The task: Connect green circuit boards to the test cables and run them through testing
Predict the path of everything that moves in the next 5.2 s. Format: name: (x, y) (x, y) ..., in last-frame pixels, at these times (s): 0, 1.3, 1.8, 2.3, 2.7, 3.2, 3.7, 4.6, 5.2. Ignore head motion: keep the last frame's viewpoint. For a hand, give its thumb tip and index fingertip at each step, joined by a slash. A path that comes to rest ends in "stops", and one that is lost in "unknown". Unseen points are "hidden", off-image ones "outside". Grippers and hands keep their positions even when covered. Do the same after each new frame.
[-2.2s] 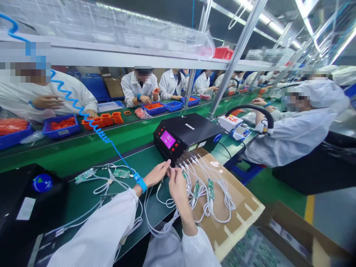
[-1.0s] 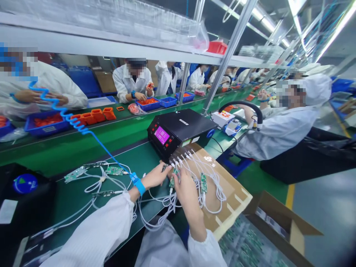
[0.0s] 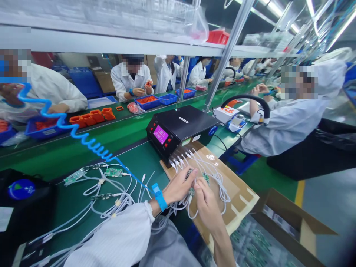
stack of green circuit boards: (189, 175) hidden (192, 173) (199, 173) (200, 177) (189, 177) (201, 176) (183, 151) (196, 165)
green circuit board: (196, 187) (196, 187) (197, 188) (206, 182) (207, 179) (205, 185) hidden hidden hidden
right hand: (196, 182)/(189, 188) (167, 202)/(166, 196) (206, 184)/(207, 184) (215, 185)/(211, 191) (209, 183)/(206, 185) (213, 180)/(212, 186) (210, 182)/(205, 191) (184, 203)/(185, 213) (208, 174)/(207, 177)

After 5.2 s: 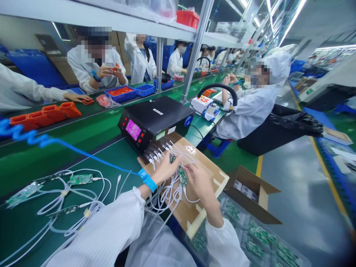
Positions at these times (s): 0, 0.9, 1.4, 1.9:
stack of green circuit boards: (172, 158) (190, 164) (180, 153) (192, 176)
left hand: (183, 154)/(177, 157) (198, 158)/(192, 164) (187, 141)/(185, 150) (208, 173)/(198, 168)
right hand: (184, 165)/(184, 168) (202, 168)/(194, 169) (181, 187)/(175, 187) unknown

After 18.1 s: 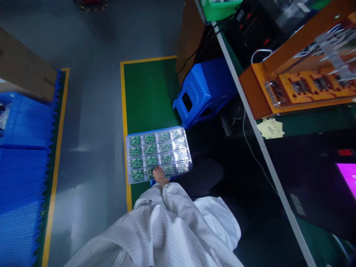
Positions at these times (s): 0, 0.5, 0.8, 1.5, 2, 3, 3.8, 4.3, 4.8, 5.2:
handful of green circuit boards: hidden (194, 192) outside hidden outside outside outside outside outside outside
right hand: (150, 176)/(152, 173) (188, 193)/(189, 192) outside unknown

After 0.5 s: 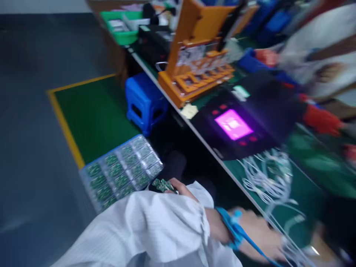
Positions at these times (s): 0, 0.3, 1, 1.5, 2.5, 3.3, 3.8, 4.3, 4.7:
handful of green circuit boards: (162, 185) (251, 247) outside outside outside outside (353, 200) outside outside
white test cable: hidden hidden outside (277, 204) (310, 220) (303, 222) (269, 205) (269, 205) (302, 219)
right hand: (157, 189)/(160, 188) (258, 261)/(249, 243) outside (306, 203)/(304, 207) (354, 217)/(336, 208) outside/(338, 214) (310, 201)/(307, 207) (310, 197)/(309, 199) outside/(329, 210)

